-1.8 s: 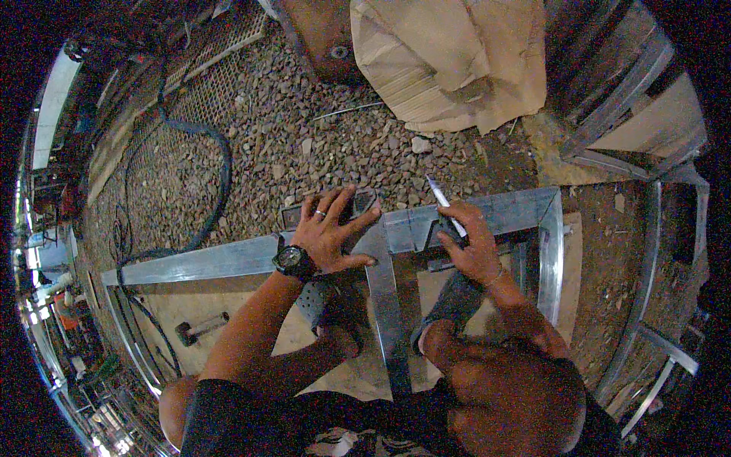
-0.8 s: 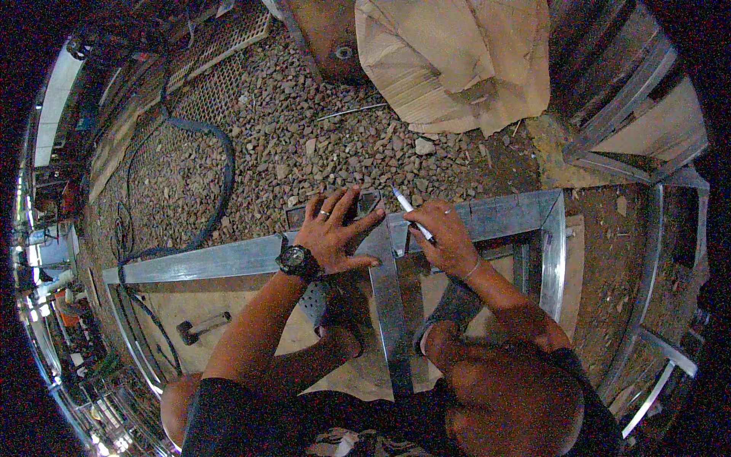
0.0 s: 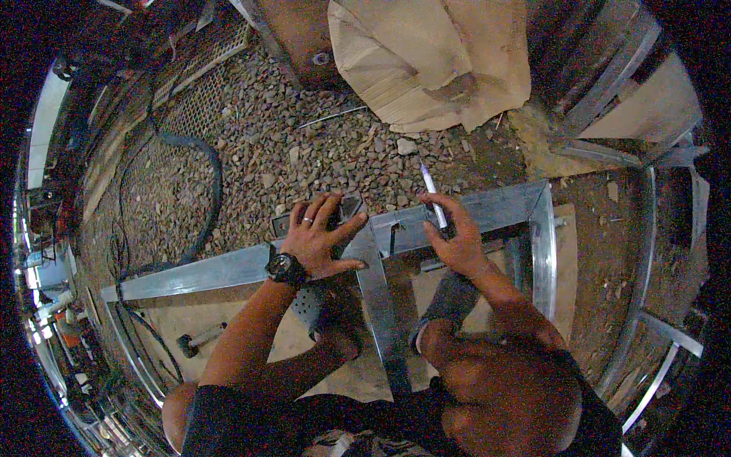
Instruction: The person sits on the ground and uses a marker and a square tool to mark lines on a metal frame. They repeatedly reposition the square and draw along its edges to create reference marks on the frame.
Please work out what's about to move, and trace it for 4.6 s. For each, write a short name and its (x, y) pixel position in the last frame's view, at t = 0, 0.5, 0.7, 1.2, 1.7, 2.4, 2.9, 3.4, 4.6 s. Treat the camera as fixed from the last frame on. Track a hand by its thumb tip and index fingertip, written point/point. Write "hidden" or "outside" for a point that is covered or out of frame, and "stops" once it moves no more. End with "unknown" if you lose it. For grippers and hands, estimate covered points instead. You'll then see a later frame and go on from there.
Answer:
white marker pen: (433, 195) (416, 206) (462, 209) hidden hidden hidden hidden hidden (438, 196)
dark metal square tool: (348, 207) (347, 207) (351, 208) (358, 240) (341, 246) outside outside outside (348, 225)
left hand: (361, 268)/(363, 217) (359, 268)/(362, 216) (363, 265)/(365, 212) (361, 251)/(357, 200) (327, 241)/(317, 211) unknown
right hand: (422, 229)/(426, 196) (407, 238)/(409, 208) (448, 235)/(457, 211) unknown

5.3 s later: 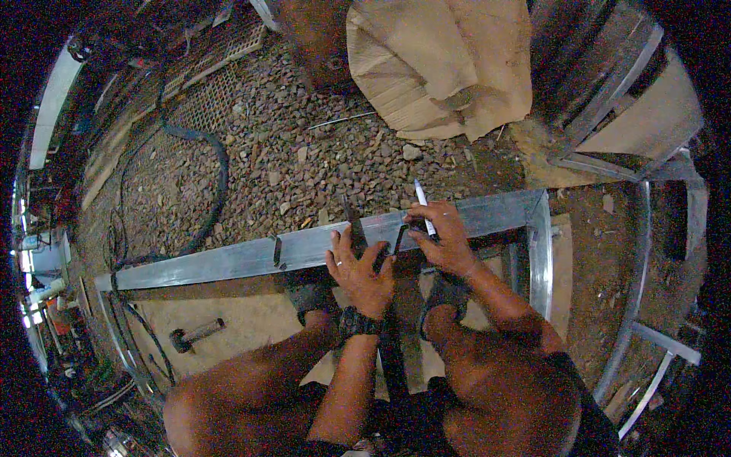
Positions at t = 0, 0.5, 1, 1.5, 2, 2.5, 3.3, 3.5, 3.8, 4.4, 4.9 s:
white marker pen: (424, 208) (427, 207) (425, 208) (432, 208) (458, 197) (460, 194) (464, 195) (461, 196) (461, 195) (463, 197) (471, 195)
left hand: (389, 259)/(382, 244) (386, 261)/(376, 251) (386, 261)/(376, 253) (387, 260)/(374, 252) (371, 262)/(354, 249) (319, 221)/(312, 198) (323, 218)/(318, 199) (323, 221)/(319, 202) (322, 218)/(317, 200) (328, 220)/(320, 209) (339, 217)/(328, 203)
right hand: (414, 236)/(412, 213) (413, 234)/(415, 210) (414, 233)/(414, 209) (419, 228)/(419, 205) (442, 211)/(443, 194) (449, 205)/(449, 189) (451, 206)/(452, 190) (449, 207)/(449, 192) (449, 208)/(449, 189) (452, 205)/(452, 190) (456, 205)/(458, 190)

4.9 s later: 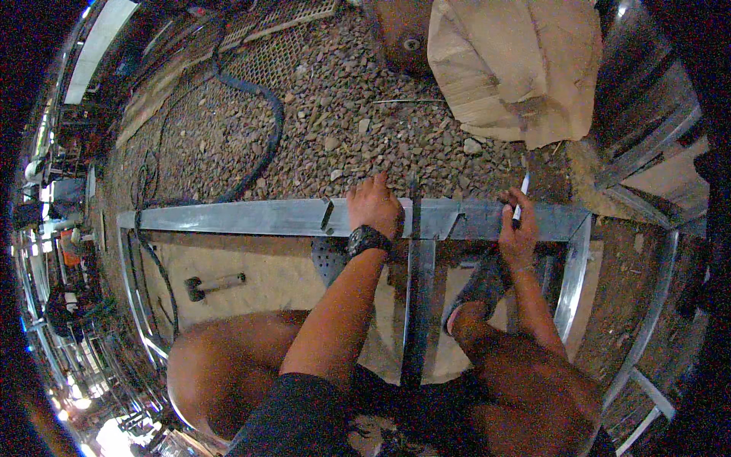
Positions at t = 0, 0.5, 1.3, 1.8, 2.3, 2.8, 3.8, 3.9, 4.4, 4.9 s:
white marker pen: (521, 199) (503, 203) (496, 197) (480, 203) (471, 197) stops
small black metal hook: (327, 215) (329, 215) (434, 232) (437, 230) hidden hidden hidden hidden hidden hidden
left hand: (388, 194)/(379, 178) (369, 199)/(364, 173) (428, 246)/(421, 228) (432, 247)/(429, 233) (437, 252)/(434, 225) (422, 248)/(431, 231) stops
right hand: (505, 206)/(509, 192) (479, 225)/(490, 202) (466, 230)/(480, 197) (465, 231)/(466, 213) (458, 222)/(459, 209) (455, 226)/(457, 211) (458, 226)/(458, 206) stops

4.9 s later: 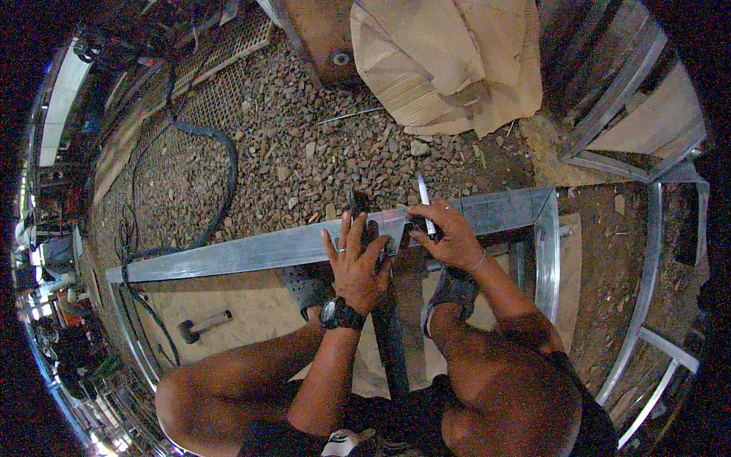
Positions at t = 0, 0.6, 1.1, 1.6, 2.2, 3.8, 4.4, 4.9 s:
white marker pen: (425, 206) (423, 206) (488, 208) (544, 203) (558, 219) stops
small black metal hook: hidden hidden (401, 231) (516, 217) (512, 212) stops
left hand: (386, 261)/(385, 240) (383, 263)/(384, 241) (438, 270)/(441, 251) (494, 238)/(496, 215) (490, 234)/(500, 214) (487, 237)/(497, 216) stops
right hand: (413, 235)/(410, 211) (411, 236)/(410, 214) (466, 230)/(471, 211) (524, 220)/(536, 198) (536, 224)/(553, 208) stops

